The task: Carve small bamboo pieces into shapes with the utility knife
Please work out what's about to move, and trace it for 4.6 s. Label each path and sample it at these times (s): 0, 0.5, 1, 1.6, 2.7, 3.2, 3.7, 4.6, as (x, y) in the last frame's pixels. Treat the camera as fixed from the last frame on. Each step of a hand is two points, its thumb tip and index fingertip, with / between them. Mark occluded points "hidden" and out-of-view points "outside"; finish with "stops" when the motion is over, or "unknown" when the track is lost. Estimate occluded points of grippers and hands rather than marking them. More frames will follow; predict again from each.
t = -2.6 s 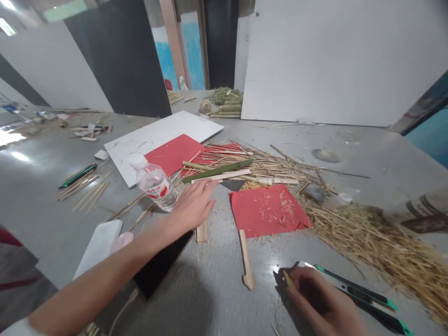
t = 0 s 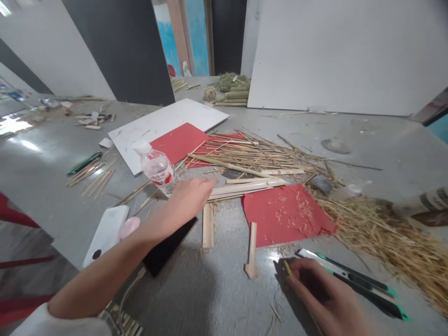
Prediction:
flat bamboo piece with carved spade-shaped end: (252, 250) (266, 246) (279, 276) (285, 268) (269, 267) stops
short thin bamboo stick: (288, 270) (295, 277) (283, 267) (289, 290) stops
left hand: (207, 188)/(216, 184) (261, 276)/(275, 261) (269, 276)/(288, 269) (271, 274)/(264, 282) (252, 241)/(253, 230) (249, 238)/(248, 225) (251, 239)/(251, 229) (345, 232)/(335, 223)
right hand: (287, 278)/(290, 280) (290, 279)/(288, 273) (298, 281)/(291, 279) (340, 247)/(325, 243) (381, 236)/(366, 235) (358, 241)/(353, 239) (359, 240)/(377, 251) (377, 222)/(400, 240)

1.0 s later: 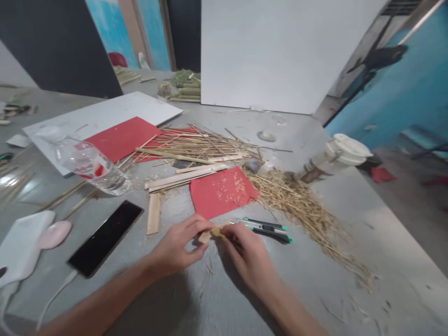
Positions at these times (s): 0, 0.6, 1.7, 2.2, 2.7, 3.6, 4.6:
flat bamboo piece with carved spade-shaped end: (206, 236) (214, 230) (210, 236) stops
short thin bamboo stick: (218, 232) (221, 248) stops
short brownish bamboo stick: hidden hidden hidden hidden hidden (256, 175) (198, 212)
left hand: (204, 242)/(217, 231) (204, 239)/(199, 247) (196, 219)/(199, 210) (193, 217)/(195, 206) (194, 217)/(196, 209) (250, 192)/(246, 188) (194, 208)/(193, 207)
right hand: (225, 238)/(220, 238) (253, 206)/(246, 206) (284, 195)/(277, 197) (272, 202)/(270, 201) (270, 200)/(278, 204) (275, 184)/(285, 193) (212, 223)/(215, 233)

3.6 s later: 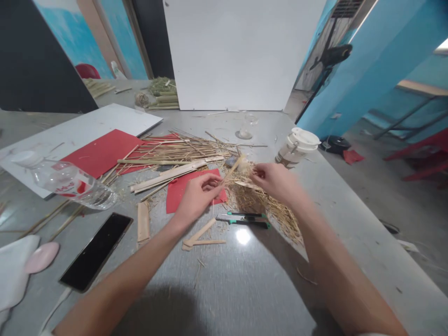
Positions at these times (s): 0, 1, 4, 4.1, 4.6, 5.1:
short thin bamboo stick: (209, 243) (209, 243) (209, 243) (202, 242) (207, 220) (207, 223)
short brownish bamboo stick: (232, 172) (182, 211) (175, 212) (177, 212) (187, 218) (198, 237)
left hand: (226, 187)/(223, 184) (177, 208)/(177, 207) (179, 206)/(181, 205) (180, 205)/(181, 204) (192, 212)/(190, 210) (205, 232)/(203, 226)
right hand: (250, 177)/(258, 183) (193, 218)/(199, 227) (205, 234)/(211, 229) (206, 244)/(211, 240) (213, 228)/(218, 236) (210, 232)/(216, 242)

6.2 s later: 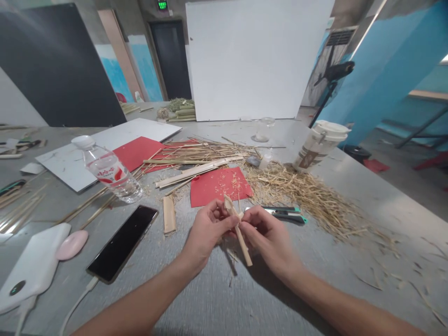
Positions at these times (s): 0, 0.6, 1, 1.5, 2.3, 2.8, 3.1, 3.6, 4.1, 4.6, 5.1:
short thin bamboo stick: (242, 241) (233, 236) (238, 221) (234, 215) (231, 211) (231, 214) (230, 212) (239, 214) (239, 213) (168, 190) hidden
short brownish bamboo stick: (229, 211) (225, 206) (228, 224) (228, 213) (227, 209) (227, 212) (228, 212) (237, 213) (237, 212) (166, 190) hidden
left hand: (244, 216)/(230, 215) (237, 209)/(234, 210) (235, 207)/(230, 210) (231, 205)/(226, 207) (216, 196)/(220, 196) (215, 195)/(216, 199) (220, 199)/(216, 203) (228, 210)/(225, 208) (229, 210)/(227, 222) (157, 189)/(159, 194) (202, 236)/(196, 202)
right hand: (238, 222)/(243, 228) (234, 229)/(240, 231) (228, 243)/(230, 229) (239, 221)/(230, 214) (243, 221)/(231, 214) (243, 222)/(232, 216) (242, 221)/(232, 217) (253, 209)/(247, 209) (252, 205)/(247, 203) (253, 209)/(252, 216) (243, 222)/(240, 222)

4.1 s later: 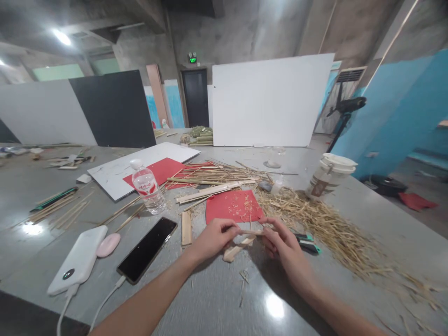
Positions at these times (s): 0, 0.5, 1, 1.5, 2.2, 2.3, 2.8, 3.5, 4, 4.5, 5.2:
flat bamboo piece with carved spade-shaped end: (237, 249) (237, 249) (237, 249) (237, 249) (244, 241) (240, 238) (233, 219) (244, 227) (245, 227) (242, 228) (249, 237)
short thin bamboo stick: (251, 232) (188, 205) hidden hidden (186, 212) stops
short brownish bamboo stick: (249, 232) (185, 205) hidden hidden (188, 210) stops
black and green utility knife: (305, 243) (305, 243) (305, 243) (305, 243) (281, 237) (279, 235) (276, 224) (264, 233) (271, 225) (269, 231) (298, 211)
left hand: (242, 229)/(239, 240) (179, 203)/(179, 208) (216, 251)/(212, 218) (176, 192)/(204, 191) (244, 242)/(239, 248) (239, 241)/(236, 245) (238, 219)/(236, 220) (245, 227)/(250, 242) (246, 229)/(246, 246) (242, 227)/(245, 245) (248, 232)/(248, 252)
right hand: (262, 225)/(258, 224) (264, 230)/(263, 237) (254, 241)/(251, 242) (260, 234)/(257, 239) (286, 241)/(284, 240) (283, 238)/(284, 238) (269, 227)/(279, 234) (261, 239)/(261, 240) (269, 230)/(268, 224) (266, 235)/(262, 228) (291, 212)/(286, 210)

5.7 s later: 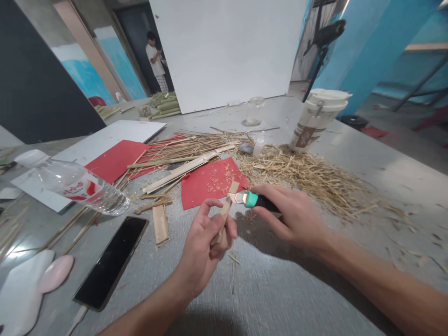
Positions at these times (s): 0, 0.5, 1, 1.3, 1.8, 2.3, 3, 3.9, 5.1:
flat bamboo piece with carved spade-shaped end: (225, 211) (226, 203) (225, 208) (225, 210) (233, 219) (234, 225) (238, 219) (223, 194) (226, 191)
black and green utility knife: (258, 201) (262, 194) (260, 195) (260, 195) (273, 194) (272, 197) (277, 191) (256, 204) (255, 203)
left hand: (225, 210)/(222, 209) (225, 208)/(223, 204) (218, 203)/(223, 204) (210, 200)/(223, 210) (224, 209)/(238, 216) (230, 213)/(238, 218) (229, 211)/(237, 217) (230, 211)/(228, 217) (230, 213)/(222, 210)
right hand: (255, 206)/(249, 198) (257, 198)/(253, 192) (254, 199)/(252, 195) (254, 200)/(252, 199) (248, 207)/(250, 207) (248, 210)/(250, 210) (252, 202)/(256, 203) (252, 210)/(249, 203) (252, 210)/(247, 205)

